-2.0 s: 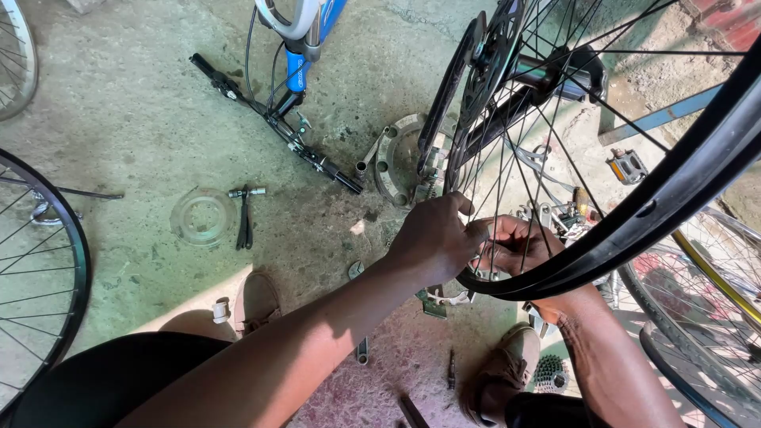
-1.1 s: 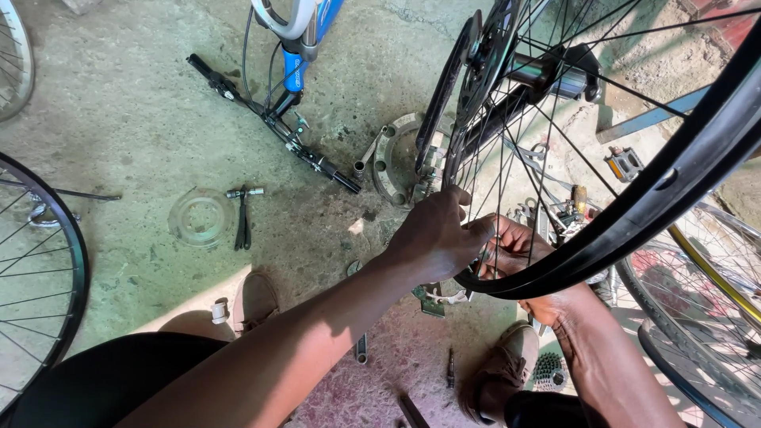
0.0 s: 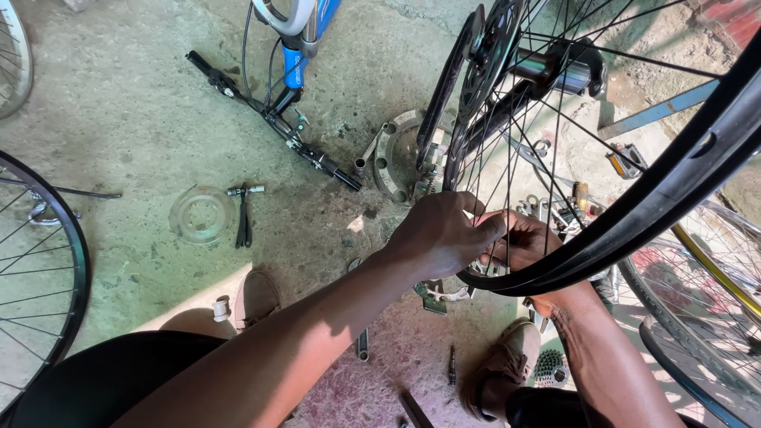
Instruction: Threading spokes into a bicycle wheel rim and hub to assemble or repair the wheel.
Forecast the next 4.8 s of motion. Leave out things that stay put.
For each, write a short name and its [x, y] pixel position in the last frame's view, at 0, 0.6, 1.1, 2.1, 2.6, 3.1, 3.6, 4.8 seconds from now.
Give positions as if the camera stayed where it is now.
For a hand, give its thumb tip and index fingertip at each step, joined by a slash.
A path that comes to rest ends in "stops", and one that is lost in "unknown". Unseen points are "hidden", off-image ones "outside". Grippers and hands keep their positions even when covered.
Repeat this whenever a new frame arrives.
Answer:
left hand: [500, 211]/[473, 214] [515, 215]/[467, 225] [526, 207]/[460, 203] [527, 212]/[473, 221] [536, 206]/[475, 219] [502, 176]/[480, 203] [489, 224]/[479, 209] [494, 220]/[465, 221]
right hand: [476, 238]/[481, 245] [476, 242]/[473, 246] [483, 225]/[490, 228] [486, 236]/[488, 244] [473, 239]/[481, 246] [470, 230]/[480, 234] [469, 237]/[470, 244] [473, 243]/[481, 247]

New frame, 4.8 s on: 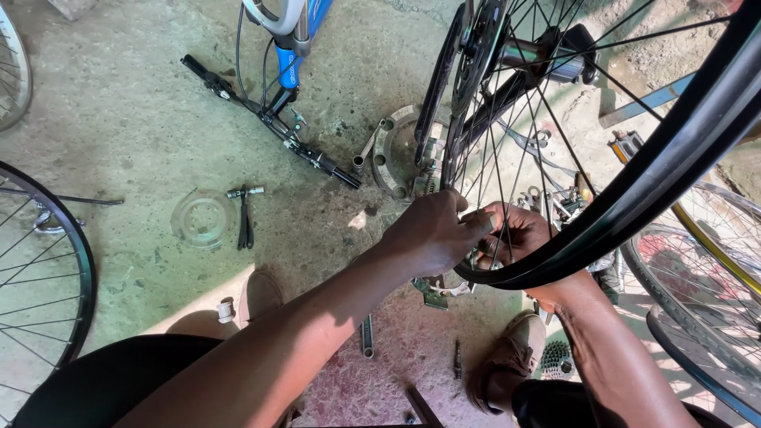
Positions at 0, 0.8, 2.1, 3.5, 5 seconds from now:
left hand: [489, 213]/[462, 214] [493, 213]/[454, 215] [506, 208]/[454, 200] [512, 210]/[469, 204] [473, 220]/[459, 222]
right hand: [472, 236]/[479, 240] [476, 215]/[489, 221] [482, 199]/[478, 202] [477, 214]/[473, 209] [466, 233]/[471, 232]

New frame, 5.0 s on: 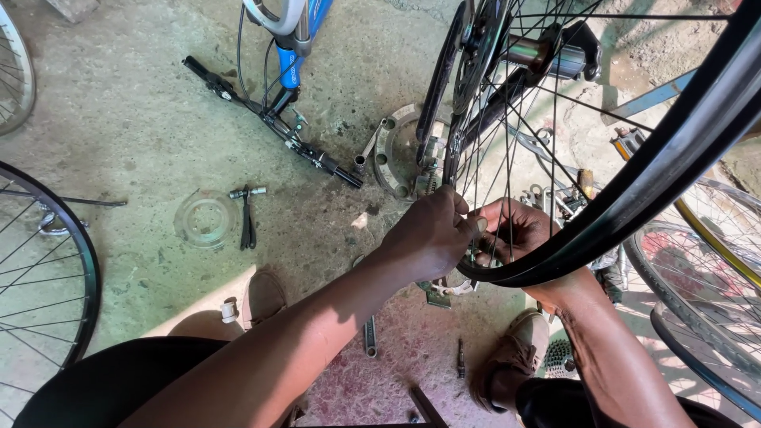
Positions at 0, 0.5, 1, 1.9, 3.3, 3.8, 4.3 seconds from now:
small metal spoke wrench: [478, 246] [482, 243] [499, 231] [486, 244] hidden hidden hidden
left hand: [476, 219]/[462, 220] [478, 216]/[459, 216] [503, 217]/[464, 195] [495, 207]/[469, 203] [508, 202]/[484, 204] [506, 203]/[482, 197] [499, 203]/[471, 211]
right hand: [469, 232]/[474, 230] [476, 231]/[487, 227] [504, 218]/[499, 202] [472, 220]/[473, 229] [473, 218]/[469, 222] [458, 229]/[461, 231] [481, 222]/[485, 224]

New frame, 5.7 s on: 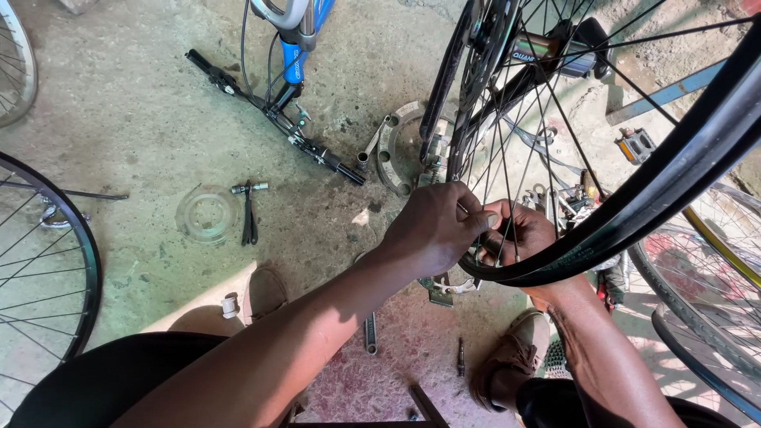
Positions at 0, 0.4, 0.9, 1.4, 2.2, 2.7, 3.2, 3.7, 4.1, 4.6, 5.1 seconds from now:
small metal spoke wrench: [480, 246] [480, 246] [484, 245] [495, 239] [485, 246] [482, 246] [487, 245] stops
left hand: [486, 219]/[474, 223] [484, 218]/[474, 223] [509, 200]/[462, 192] [504, 202]/[461, 198] [516, 201]/[470, 204] [516, 203]/[471, 209] [524, 201]/[481, 222] [518, 193]/[478, 219] [522, 196]/[480, 235] [524, 198]/[484, 229] [527, 198]/[462, 234]
right hand: [479, 233]/[481, 230] [480, 232]/[479, 236] [493, 233]/[490, 229] [505, 210]/[500, 212] [483, 231]/[487, 240] [481, 230]/[488, 244] [495, 226]/[494, 243] [492, 231]/[491, 233] [495, 227]/[495, 229] [480, 231]/[482, 237] [491, 209]/[493, 221]

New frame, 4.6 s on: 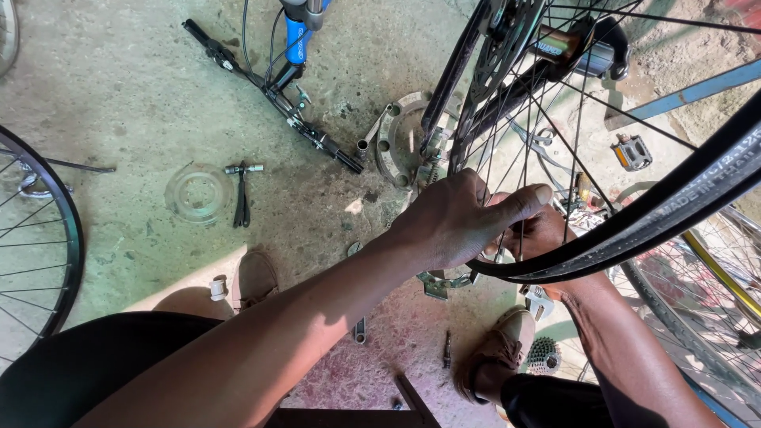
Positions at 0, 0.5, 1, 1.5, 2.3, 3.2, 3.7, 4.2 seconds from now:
small metal spoke wrench: [494, 243] [493, 241] [492, 238] [487, 240] [487, 244] [498, 218] [488, 239] [486, 239]
left hand: [540, 194]/[490, 224] [544, 195]/[472, 227] [510, 195]/[467, 188] [508, 205]/[478, 212] [517, 201]/[467, 206] [503, 171]/[466, 193] [486, 213]/[488, 224] [472, 218]/[460, 239]
right hand: [481, 226]/[483, 233] [495, 205]/[496, 217] [502, 238]/[489, 216] [479, 222]/[475, 211] [476, 224]/[479, 228] [497, 202]/[496, 195] [475, 217]/[480, 217] [482, 217]/[477, 210]

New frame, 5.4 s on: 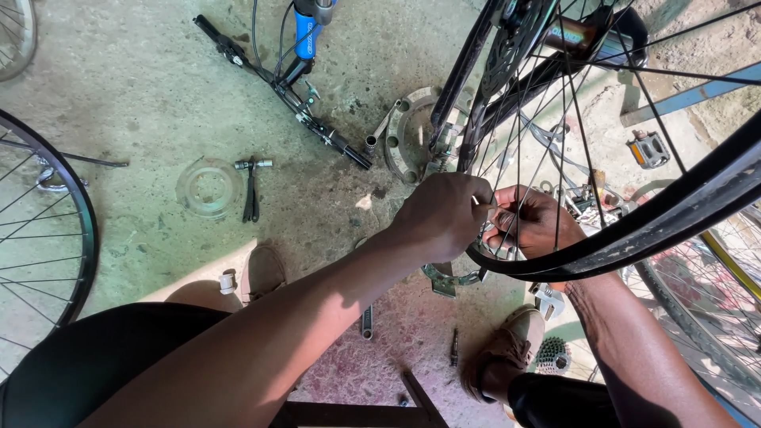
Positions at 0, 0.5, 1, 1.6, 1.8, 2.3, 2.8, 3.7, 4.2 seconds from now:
left hand: [480, 211]/[483, 225] [494, 214]/[483, 232] [516, 203]/[482, 183] [536, 191]/[486, 186] [537, 193]/[486, 188] [540, 189]/[489, 190] [548, 193]/[473, 205] [542, 189]/[496, 203] [541, 189]/[498, 200]
right hand: [488, 210]/[485, 210] [485, 224]/[484, 211] [497, 233]/[499, 227] [491, 232]/[494, 214] [486, 207]/[496, 218] [487, 217]/[490, 226] [508, 234]/[493, 225] [498, 223]/[499, 234] [489, 221]/[492, 229]

